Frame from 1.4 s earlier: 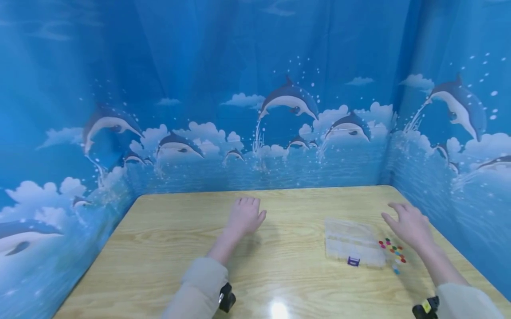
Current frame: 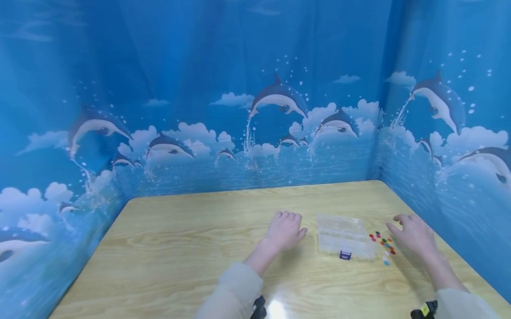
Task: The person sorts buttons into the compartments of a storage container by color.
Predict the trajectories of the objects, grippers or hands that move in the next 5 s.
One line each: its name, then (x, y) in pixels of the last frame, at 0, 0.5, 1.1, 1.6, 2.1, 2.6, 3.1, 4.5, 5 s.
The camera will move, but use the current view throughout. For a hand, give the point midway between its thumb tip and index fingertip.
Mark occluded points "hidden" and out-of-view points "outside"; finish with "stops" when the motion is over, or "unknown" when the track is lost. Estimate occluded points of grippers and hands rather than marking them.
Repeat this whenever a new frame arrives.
left hand: (302, 225) (313, 231) (321, 235) (322, 238) (323, 241) stops
right hand: (391, 223) (393, 222) (392, 224) (393, 224) (392, 224) (390, 224) (396, 230) (390, 237) (389, 236)

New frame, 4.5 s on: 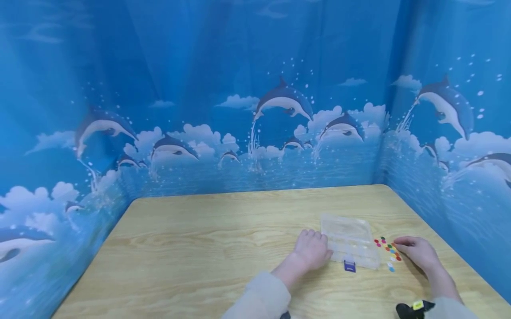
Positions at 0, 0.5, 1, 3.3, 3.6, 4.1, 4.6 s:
small orange button: (394, 245) (393, 244) (390, 242) (387, 225) (378, 222) (367, 220) (356, 221)
right hand: (395, 243) (394, 242) (393, 241) (388, 225) (379, 224) (366, 221) (356, 222)

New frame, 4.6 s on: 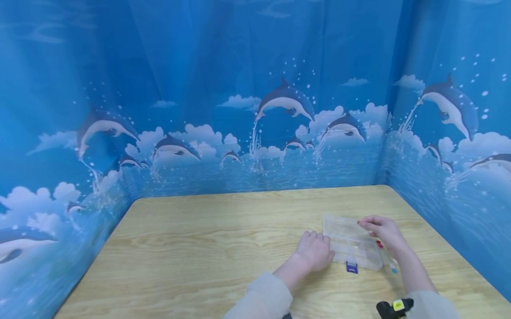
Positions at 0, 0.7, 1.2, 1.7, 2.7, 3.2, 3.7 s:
small orange button: (359, 222) (347, 222) (340, 226) (337, 229) (333, 235) hidden hidden
right hand: (358, 224) (347, 222) (340, 227) (337, 230) (334, 235) (338, 229) (351, 227)

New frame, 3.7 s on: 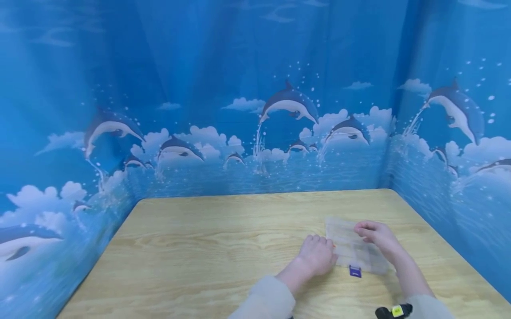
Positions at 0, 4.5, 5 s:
right hand: (354, 230) (402, 261) (403, 258)

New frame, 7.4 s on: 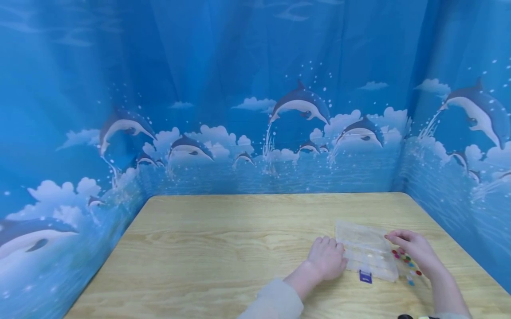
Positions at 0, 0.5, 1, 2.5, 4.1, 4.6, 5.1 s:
small orange button: (386, 237) (378, 235) (368, 235) (346, 242) hidden hidden hidden
right hand: (387, 238) (379, 235) (368, 235) (347, 242) (382, 234) unknown

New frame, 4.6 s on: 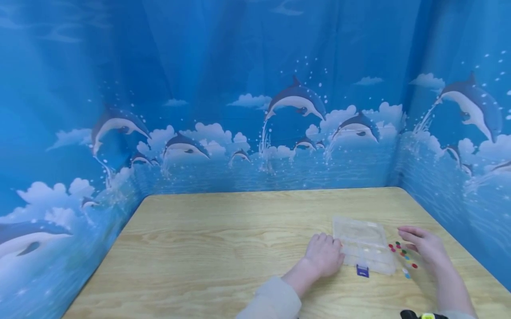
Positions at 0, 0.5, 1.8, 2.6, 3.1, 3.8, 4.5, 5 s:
small orange button: (402, 254) (402, 254) (402, 254) (401, 250) (401, 248) (390, 236) (381, 230) (370, 228)

